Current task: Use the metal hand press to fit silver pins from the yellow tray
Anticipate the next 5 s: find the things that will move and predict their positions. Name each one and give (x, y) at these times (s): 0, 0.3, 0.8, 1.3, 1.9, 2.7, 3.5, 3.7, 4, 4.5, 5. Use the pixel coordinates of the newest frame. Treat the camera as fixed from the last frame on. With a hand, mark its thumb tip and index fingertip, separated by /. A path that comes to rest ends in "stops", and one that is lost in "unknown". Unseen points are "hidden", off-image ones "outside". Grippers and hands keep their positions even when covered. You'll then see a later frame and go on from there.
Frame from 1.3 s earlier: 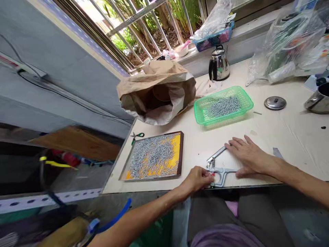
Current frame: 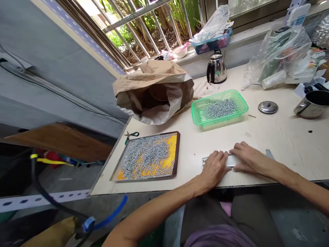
metal hand press pliers: (222, 163) (217, 168) (216, 171) (209, 174) (214, 170) (218, 171) (218, 172) (218, 172) (218, 172) (219, 169) (221, 163)
silver pin: hidden hidden hidden hidden (200, 169) (208, 179) (208, 180) (208, 180) (208, 180) hidden hidden
left hand: (231, 167)/(228, 155) (240, 183)/(238, 168) (219, 206)/(220, 199) (171, 142)/(169, 145) (197, 168)/(198, 169) (209, 178)/(203, 182) (211, 179)/(205, 184) (211, 179)/(204, 183) (210, 179)/(203, 183) (223, 178)/(221, 164) (231, 166)/(227, 165)
right hand: (234, 165)/(231, 156) (233, 145)/(233, 148) (205, 172)/(207, 175) (201, 110)/(198, 109) (232, 171)/(231, 179) (235, 174)/(233, 182) (230, 176)/(229, 170) (231, 178)/(226, 151) (230, 175)/(224, 151) (230, 173)/(228, 161) (231, 163)/(232, 167)

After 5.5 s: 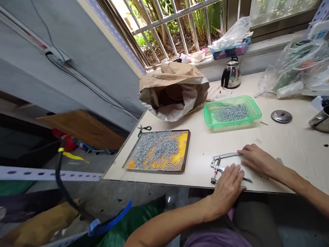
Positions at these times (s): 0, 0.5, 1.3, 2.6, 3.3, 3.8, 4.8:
left hand: (244, 186)/(244, 172) (248, 191)/(248, 175) (181, 139)/(181, 142) (218, 175)/(212, 178) (218, 180)/(212, 182) (218, 180)/(211, 184) (235, 176)/(236, 161)
right hand: (241, 156)/(238, 155) (213, 170)/(216, 174) (221, 129)/(216, 123) (240, 173)/(234, 180) (238, 174)/(233, 180) (232, 174)/(228, 151) (242, 174)/(239, 163)

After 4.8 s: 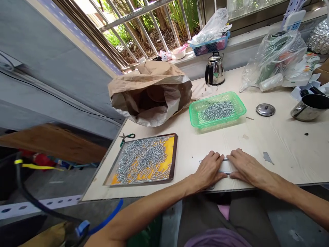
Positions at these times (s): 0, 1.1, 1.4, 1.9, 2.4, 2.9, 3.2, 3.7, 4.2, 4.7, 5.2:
metal hand press pliers: (218, 168) (213, 169) (209, 170) (200, 177) (208, 174) (211, 173) (210, 174) (211, 174) (211, 173) (216, 169) (216, 166)
silver pin: hidden hidden hidden hidden (194, 170) (200, 181) (200, 184) (200, 184) hidden hidden hidden
left hand: (226, 175)/(226, 160) (244, 201)/(242, 185) (180, 173)/(186, 170) (174, 143)/(176, 147) (193, 170)/(194, 169) (203, 178)/(199, 185) (205, 182)/(197, 188) (206, 182)/(197, 188) (206, 178)/(203, 175) (224, 177)/(221, 162) (226, 174)/(223, 159)
right hand: (232, 172)/(228, 162) (207, 171)/(206, 174) (198, 173)/(201, 177) (193, 159)/(189, 163) (216, 177)/(217, 175) (224, 173)/(223, 180) (223, 175)/(221, 180) (220, 175)/(212, 152) (222, 174)/(211, 157) (229, 173)/(226, 163) (230, 171)/(224, 154)

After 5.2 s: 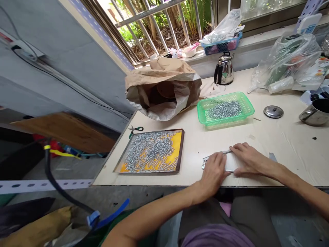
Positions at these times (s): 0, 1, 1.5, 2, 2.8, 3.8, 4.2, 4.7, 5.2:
metal hand press pliers: (221, 163) (211, 167) (212, 168) (214, 168) (216, 169) (216, 170) (217, 169) (217, 169) (222, 164)
silver pin: hidden hidden hidden (197, 167) (205, 177) (205, 178) (206, 178) hidden hidden
left hand: (230, 171)/(228, 157) (173, 160)/(177, 160) (174, 157)/(176, 161) (195, 167)/(194, 168) (210, 173)/(203, 178) (211, 176)/(204, 183) (211, 176)/(205, 182) (208, 174)/(206, 173) (226, 168)/(225, 159)
right hand: (234, 169)/(229, 152) (202, 170)/(203, 174) (217, 130)/(212, 131) (228, 168)/(227, 176) (231, 169)/(228, 178) (226, 172)/(224, 168) (228, 173)/(220, 149) (229, 172)/(225, 159) (232, 165)/(230, 161)

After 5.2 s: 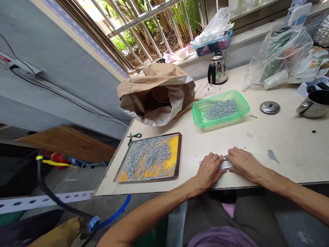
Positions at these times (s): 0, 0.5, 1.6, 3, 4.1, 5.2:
metal hand press pliers: (220, 165) (219, 160) (209, 169) (214, 171) (216, 170) (223, 156)
left hand: (225, 168)/(224, 159) (228, 168)/(227, 157) (170, 160)/(172, 162) (210, 177)/(205, 180) (212, 178)/(206, 184) (230, 157)/(228, 155)
right hand: (231, 165)/(229, 161) (232, 159)/(228, 150) (198, 123)/(194, 120) (229, 169)/(223, 176) (227, 173)/(218, 150) (232, 155)/(231, 155)

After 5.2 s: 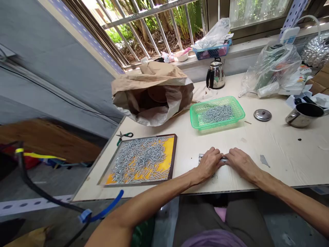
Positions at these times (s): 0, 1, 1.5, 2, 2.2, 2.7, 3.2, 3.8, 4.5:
metal hand press pliers: (218, 160) (208, 161) (207, 166) (211, 163) (211, 169) (212, 169) (213, 175) (213, 174) (217, 164)
silver pin: hidden hidden hidden (186, 161) (199, 170) (203, 175) (203, 183) hidden hidden
left hand: (225, 161)/(223, 159) (178, 174)/(182, 173) (168, 165)/(169, 170) (183, 164)/(185, 163) (201, 169)/(199, 171) (208, 174)/(203, 177) (209, 183)/(203, 185) (214, 181)/(211, 172) (226, 166)/(224, 164)
right hand: (227, 159)/(225, 159) (198, 165)/(201, 169) (208, 126)/(203, 123) (226, 164)/(222, 172) (228, 168)/(222, 176) (226, 168)/(223, 176) (225, 178)/(217, 152) (224, 175)/(218, 158) (230, 163)/(228, 164)

